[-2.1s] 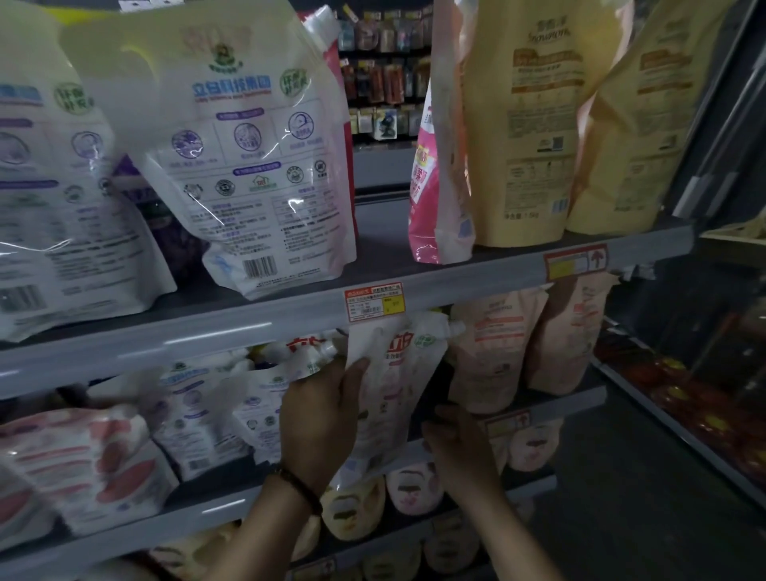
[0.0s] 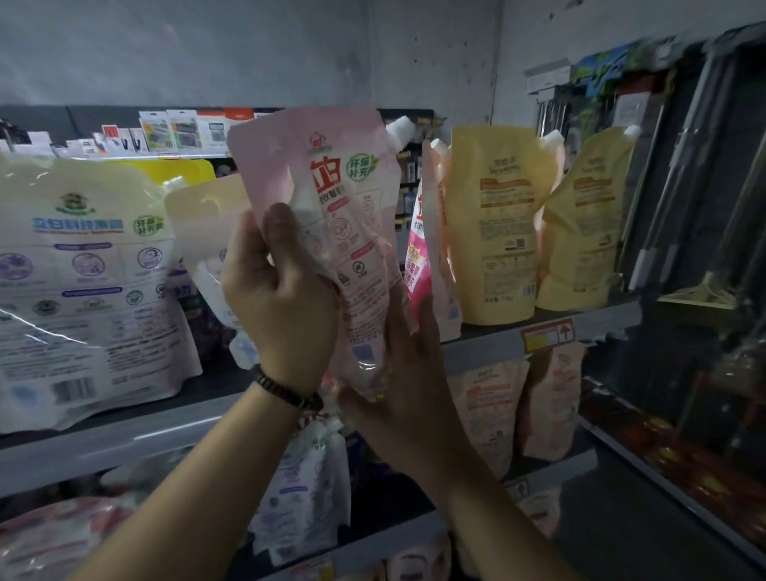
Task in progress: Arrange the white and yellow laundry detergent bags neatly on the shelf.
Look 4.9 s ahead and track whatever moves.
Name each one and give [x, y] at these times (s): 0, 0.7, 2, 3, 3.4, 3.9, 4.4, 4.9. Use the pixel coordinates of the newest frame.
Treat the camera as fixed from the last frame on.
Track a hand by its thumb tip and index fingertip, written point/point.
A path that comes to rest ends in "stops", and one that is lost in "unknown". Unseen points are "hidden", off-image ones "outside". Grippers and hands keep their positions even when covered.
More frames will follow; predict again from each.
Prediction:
pink and white detergent pouch: [345, 246] [359, 251] [374, 254] [369, 251] stops
white detergent pouch with pale yellow top: [213, 258] [213, 258] [213, 258] [265, 263] [227, 260] [208, 280] [279, 397] [336, 450]
left hand: [273, 216]/[296, 233] [365, 285]/[339, 253] [278, 307]/[266, 299] [230, 290]/[233, 300] [181, 285]/[182, 292] [147, 323]/[150, 323] [220, 424]/[214, 409] [291, 481]/[290, 473]
right hand: [330, 375]/[388, 268] [361, 361]/[389, 310] [367, 335]/[379, 311] [340, 356]/[346, 344] [335, 358]/[342, 340] [324, 330]/[337, 305] [371, 351]/[370, 371] [406, 404]/[408, 419]

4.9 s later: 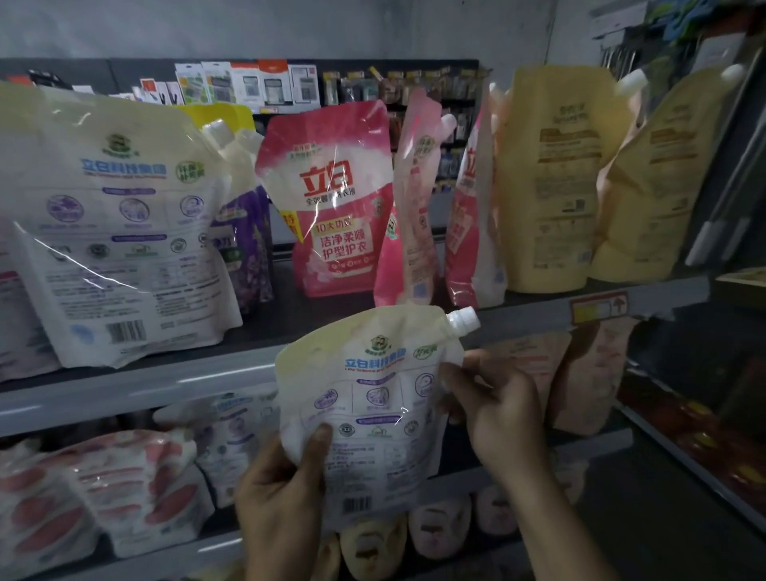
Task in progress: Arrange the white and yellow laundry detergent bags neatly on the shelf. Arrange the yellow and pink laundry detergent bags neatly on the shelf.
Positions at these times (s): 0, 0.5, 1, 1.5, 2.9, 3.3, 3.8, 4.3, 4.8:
white detergent pouch with pale yellow top: [373, 407] [392, 431] [401, 430] [401, 420] [386, 410] stops
left hand: [328, 432]/[327, 425] [359, 455]/[352, 468] [373, 461]/[377, 469] [371, 447]/[376, 432] [501, 383]/[506, 394] [557, 307]/[560, 299] [586, 160]/[531, 119] [550, 140]/[525, 141] [548, 132]/[540, 159]
right hand: [445, 368]/[446, 383] [456, 389]/[454, 398] [458, 385]/[456, 402] [451, 390]/[447, 399] [570, 340]/[564, 338] [621, 254]/[614, 248] [627, 203]/[620, 185] [616, 217]/[614, 195] [638, 229]/[615, 203]

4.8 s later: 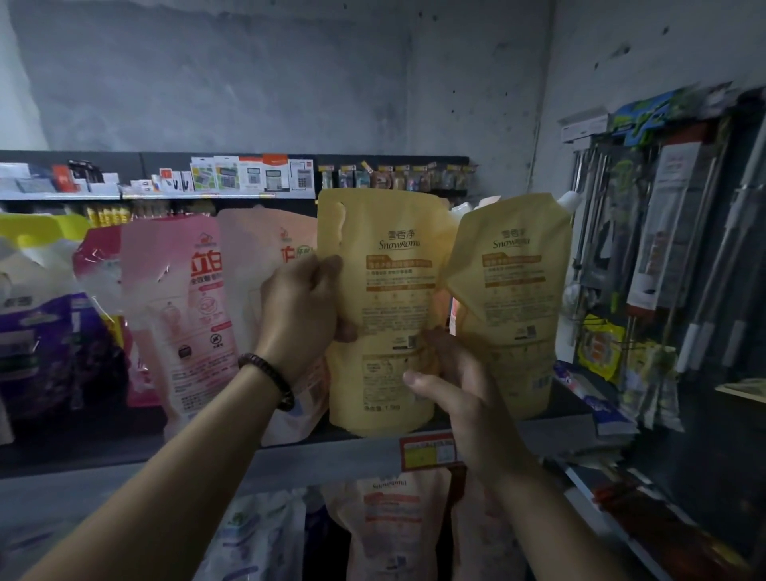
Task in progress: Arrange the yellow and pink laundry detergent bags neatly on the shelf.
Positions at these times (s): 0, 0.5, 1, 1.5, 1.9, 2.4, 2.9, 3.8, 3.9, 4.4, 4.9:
yellow detergent pouch: [385, 311] [372, 301] [343, 280] [311, 323] [270, 418] [241, 510] [241, 567] outside outside [286, 567] [282, 569]
left hand: [335, 257]/[340, 280] [317, 237]/[336, 248] [274, 192]/[297, 224] [218, 228]/[254, 258] [159, 328]/[201, 350] [142, 459]/[161, 489] [151, 548]/[160, 572] outside outside outside outside/[275, 551]
right hand: [410, 374]/[400, 337] [393, 364]/[390, 314] [391, 350]/[406, 303] [409, 316]/[401, 297] [378, 356]/[368, 377] [348, 442]/[338, 451] [340, 491]/[334, 506] [323, 514]/[317, 543] [320, 508]/[309, 536] [316, 502]/[302, 507] [309, 517]/[298, 509]

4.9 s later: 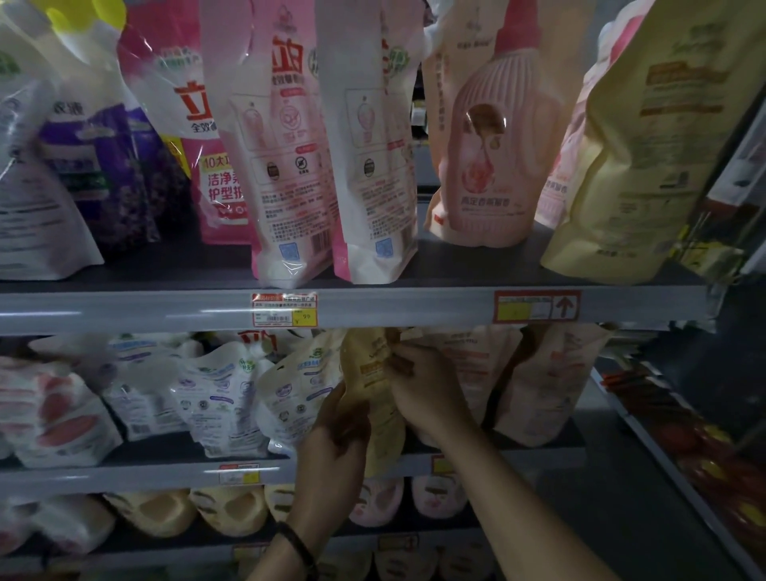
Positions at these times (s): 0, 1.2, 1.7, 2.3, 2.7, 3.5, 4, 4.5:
peach pink detergent pouch: [474, 374] [465, 383] [464, 386] [463, 386] [464, 389] [461, 406] [459, 404] [469, 400]
left hand: [365, 422]/[362, 381] [428, 373]/[424, 360] [419, 363]/[426, 362] [432, 366]/[413, 378] [432, 386]/[419, 388] [413, 416]/[406, 421] [405, 385]/[404, 401] [405, 354]/[399, 383]
right hand: [389, 358]/[377, 352] [493, 388]/[493, 379] [487, 402]/[483, 382] [468, 405]/[472, 372] [486, 393]/[489, 372] [523, 360]/[512, 358] [532, 356]/[519, 353] [567, 335]/[554, 335]

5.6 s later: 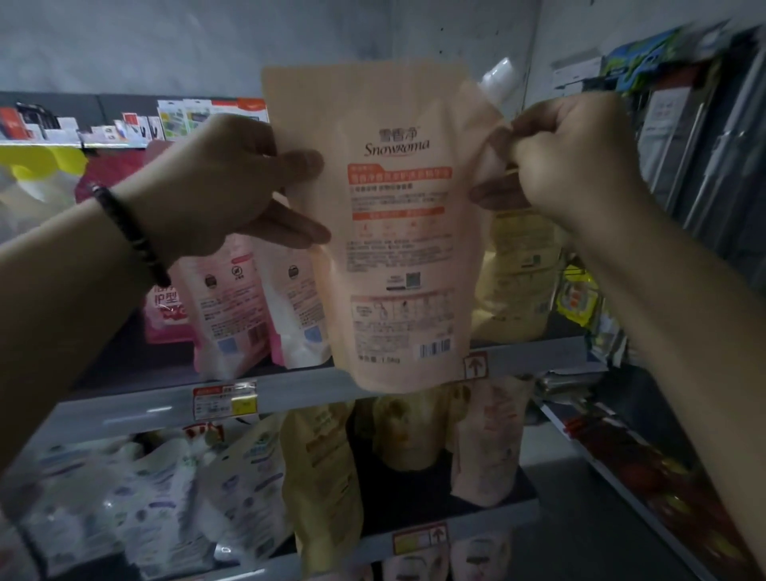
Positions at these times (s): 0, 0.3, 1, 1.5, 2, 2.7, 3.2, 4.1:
peach pink detergent pouch: [395, 228] [388, 201] [397, 239] [403, 235] stops
yellow detergent pouch: [521, 258] [521, 258] [521, 258] [521, 258] [521, 258] [521, 258] [521, 258] [522, 236]
right hand: [501, 142]/[496, 144] [489, 127]/[479, 133] [483, 173]/[483, 175] [508, 200]/[504, 205] [568, 276]/[562, 284] [572, 327]/[567, 330] [579, 281]/[575, 282] [574, 203]/[575, 196]

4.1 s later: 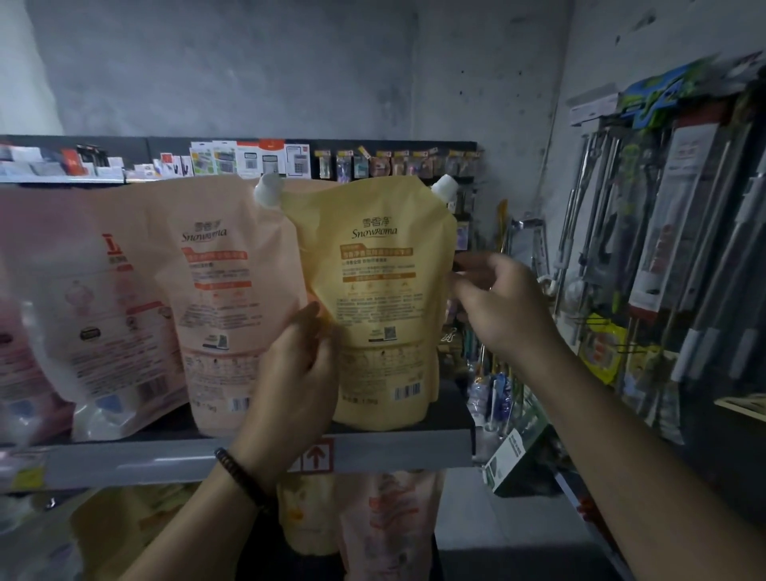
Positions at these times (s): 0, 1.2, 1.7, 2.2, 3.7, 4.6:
yellow detergent pouch: [381, 302] [400, 303] [395, 289] [362, 309] [222, 562] [242, 565]
left hand: [331, 322]/[332, 295] [324, 306]/[331, 325] [311, 276]/[325, 295] [257, 286]/[269, 311] [134, 569]/[152, 579] outside
right hand: [442, 266]/[447, 258] [466, 258]/[469, 274] [474, 248]/[482, 265] [453, 257]/[460, 273] [309, 503]/[298, 511] [303, 510]/[291, 533]

